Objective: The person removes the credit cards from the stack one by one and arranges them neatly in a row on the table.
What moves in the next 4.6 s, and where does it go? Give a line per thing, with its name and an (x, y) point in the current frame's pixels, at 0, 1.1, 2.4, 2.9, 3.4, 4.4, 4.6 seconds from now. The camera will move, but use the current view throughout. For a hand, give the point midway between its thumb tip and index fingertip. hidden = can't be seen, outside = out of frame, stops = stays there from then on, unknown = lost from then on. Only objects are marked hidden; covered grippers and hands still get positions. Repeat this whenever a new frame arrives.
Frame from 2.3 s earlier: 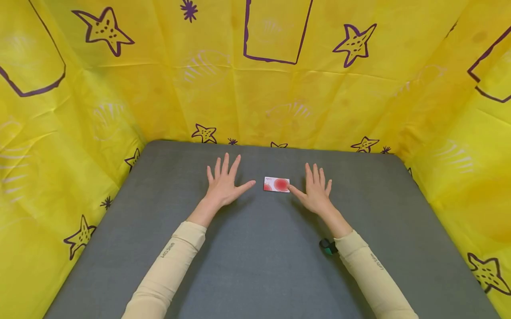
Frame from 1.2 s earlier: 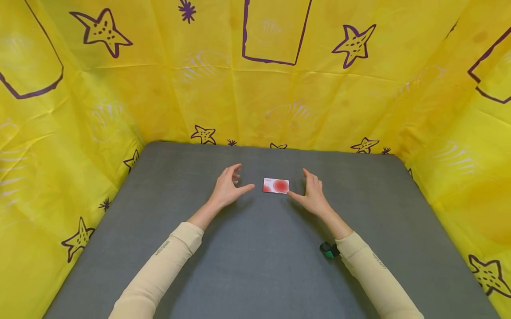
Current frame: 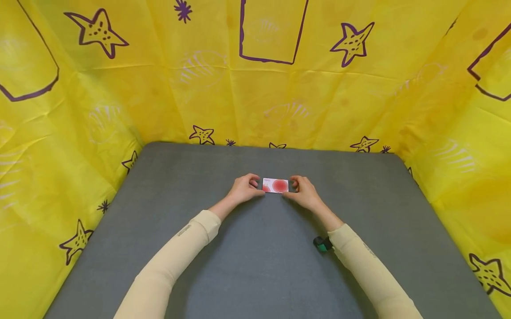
white and red credit card: (275, 185) (275, 185) (275, 185) (273, 187) (265, 191) (239, 207) (232, 210)
left hand: (259, 187) (262, 186) (262, 185) (261, 187) (252, 192) (224, 209) (217, 212)
right hand: (285, 187) (283, 188) (283, 188) (281, 189) (274, 195) (249, 211) (242, 214)

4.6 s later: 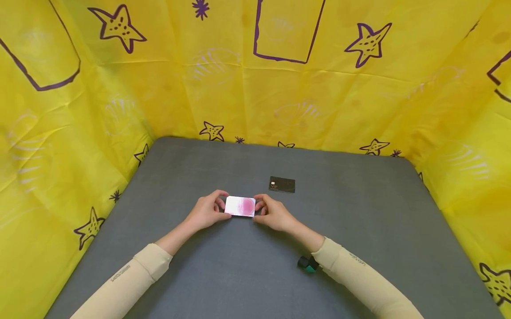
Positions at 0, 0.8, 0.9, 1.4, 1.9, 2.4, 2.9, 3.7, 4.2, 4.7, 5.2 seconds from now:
white and red credit card: (240, 206) (213, 217) (210, 217) (197, 218) stops
left hand: (225, 208) (197, 219) (194, 219) (181, 219) (180, 217) (180, 217) (181, 216) (182, 215) (191, 216) (213, 220) (228, 222)
right hand: (250, 210) (223, 221) (220, 221) (206, 221) (205, 220) (206, 218) (206, 218) (206, 218) (212, 218) (226, 218) (241, 219)

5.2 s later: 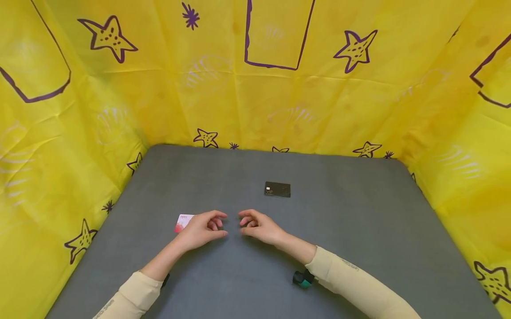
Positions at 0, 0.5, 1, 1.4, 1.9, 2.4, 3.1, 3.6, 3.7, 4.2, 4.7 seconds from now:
left hand: (223, 228) (241, 228) (255, 230) (262, 232) (265, 234) (266, 227) (269, 206) (267, 197) (267, 195) (265, 189) (266, 189)
right hand: (236, 225) (250, 224) (264, 226) (272, 228) (277, 229) (285, 223) (288, 205) (288, 196) (287, 195) (288, 189) (286, 189)

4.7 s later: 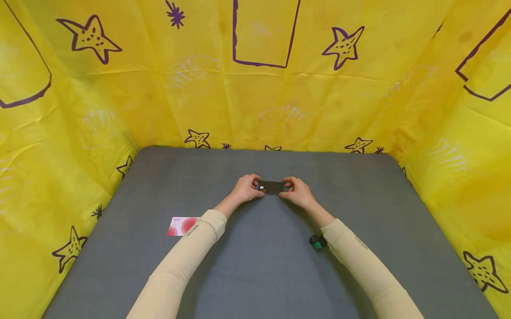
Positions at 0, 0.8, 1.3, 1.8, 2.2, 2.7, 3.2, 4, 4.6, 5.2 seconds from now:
black credit card: (271, 188) (271, 188) (271, 188) (272, 187) (270, 189) (267, 193) (264, 199) (257, 210) (248, 220) (241, 225)
left hand: (259, 188) (260, 188) (260, 188) (260, 188) (259, 189) (256, 193) (252, 200) (244, 213) (235, 223) (227, 228)
right hand: (279, 188) (278, 189) (278, 189) (279, 189) (278, 191) (276, 195) (274, 202) (267, 213) (258, 222) (252, 228)

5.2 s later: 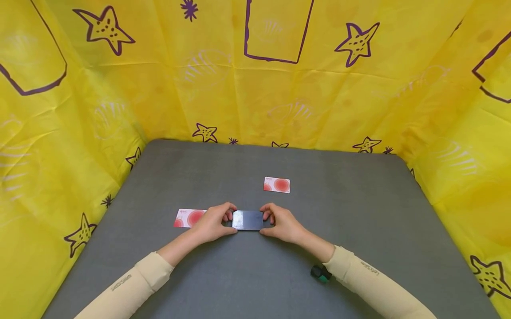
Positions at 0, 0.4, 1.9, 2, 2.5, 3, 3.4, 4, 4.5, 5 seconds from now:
black credit card: (248, 220) (239, 221) (223, 221) stops
left hand: (233, 223) (224, 224) (208, 222) (207, 222) (207, 222) (207, 223) (207, 223) (214, 222) (222, 220) (237, 222)
right hand: (258, 223) (249, 225) (232, 225) (231, 224) (231, 224) (231, 225) (232, 224) (236, 223) (244, 221) (249, 223)

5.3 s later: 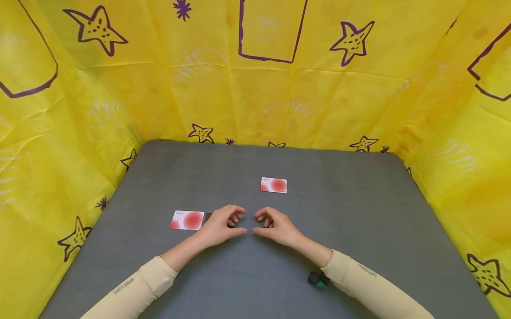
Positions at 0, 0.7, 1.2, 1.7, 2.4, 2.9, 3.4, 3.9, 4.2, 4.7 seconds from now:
left hand: (243, 224) (257, 225) (263, 220) (267, 212) (265, 200) (263, 192) (262, 186) stops
right hand: (252, 226) (263, 225) (272, 220) (278, 211) (280, 201) (282, 193) (282, 188) stops

